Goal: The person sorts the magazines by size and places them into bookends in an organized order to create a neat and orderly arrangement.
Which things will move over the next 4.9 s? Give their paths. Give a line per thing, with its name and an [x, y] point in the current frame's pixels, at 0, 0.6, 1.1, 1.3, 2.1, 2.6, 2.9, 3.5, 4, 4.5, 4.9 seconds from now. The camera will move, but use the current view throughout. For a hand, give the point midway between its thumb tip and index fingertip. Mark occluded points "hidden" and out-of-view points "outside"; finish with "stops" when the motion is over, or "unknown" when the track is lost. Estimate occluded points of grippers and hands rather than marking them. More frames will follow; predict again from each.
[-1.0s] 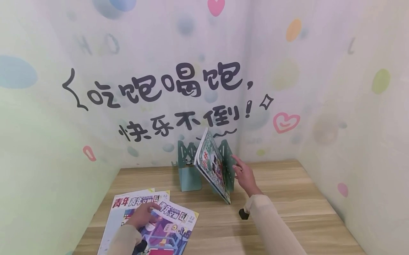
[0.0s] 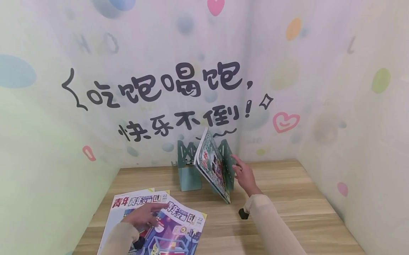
purple illustrated magazine: [177, 234] [181, 226] [185, 220] [187, 217] [189, 209] [189, 198] [189, 193] [189, 183] [189, 179] [190, 175] [191, 172]
left hand: [163, 215] [170, 207] [174, 199] [176, 197] [177, 191] [175, 185] [175, 181] [174, 178] [176, 176] [178, 175] [180, 173]

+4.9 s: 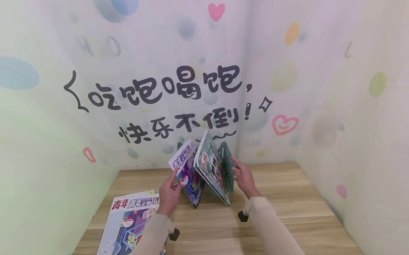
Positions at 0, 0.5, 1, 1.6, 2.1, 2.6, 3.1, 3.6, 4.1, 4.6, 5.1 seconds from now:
left hand: [180, 175] [183, 175] [185, 173] [188, 174] [189, 174] [188, 178] [186, 181] [181, 185] [171, 187] [159, 193] [144, 206]

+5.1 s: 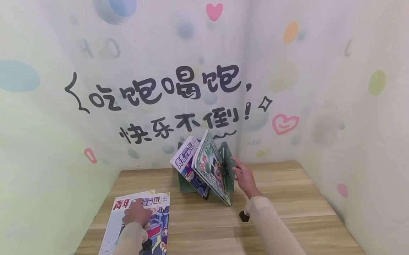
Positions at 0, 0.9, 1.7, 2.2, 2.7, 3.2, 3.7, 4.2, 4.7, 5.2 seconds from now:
purple illustrated magazine: [145, 227] [145, 227] [146, 228] [149, 229] [155, 230] [159, 228] [163, 227] [165, 226] stops
left hand: [145, 205] [141, 211] [137, 211] [136, 210] [142, 210] [148, 208] [153, 206] [154, 205] [155, 204] [156, 202]

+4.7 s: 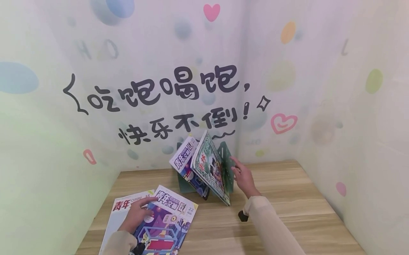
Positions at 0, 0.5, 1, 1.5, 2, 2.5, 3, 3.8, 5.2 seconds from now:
purple illustrated magazine: [166, 227] [167, 225] [168, 222] [170, 216] [169, 210] [176, 204] [182, 198] [184, 188] [189, 181]
left hand: [155, 205] [156, 202] [158, 198] [158, 193] [158, 190] [161, 189] [163, 189] [167, 187] [177, 184]

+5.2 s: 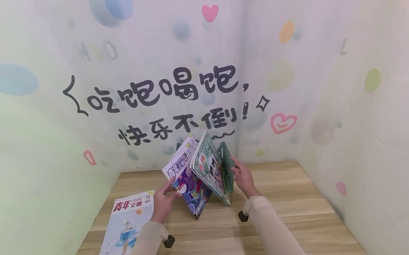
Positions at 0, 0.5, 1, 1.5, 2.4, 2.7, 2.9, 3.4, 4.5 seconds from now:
purple illustrated magazine: [189, 181] [191, 178] [191, 176] [188, 173] [181, 165] [179, 162] [181, 162] [187, 166] [191, 171]
left hand: [177, 184] [179, 183] [180, 182] [178, 179] [172, 171] [171, 169] [173, 169] [179, 169] [185, 171]

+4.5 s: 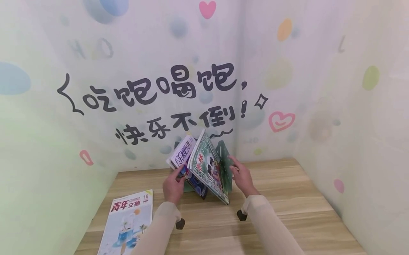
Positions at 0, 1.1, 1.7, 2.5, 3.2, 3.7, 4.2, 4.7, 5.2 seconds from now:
left hand: [183, 170] [177, 173] [168, 177] [154, 189] [143, 196] [137, 201] [136, 208] [135, 213] [132, 214]

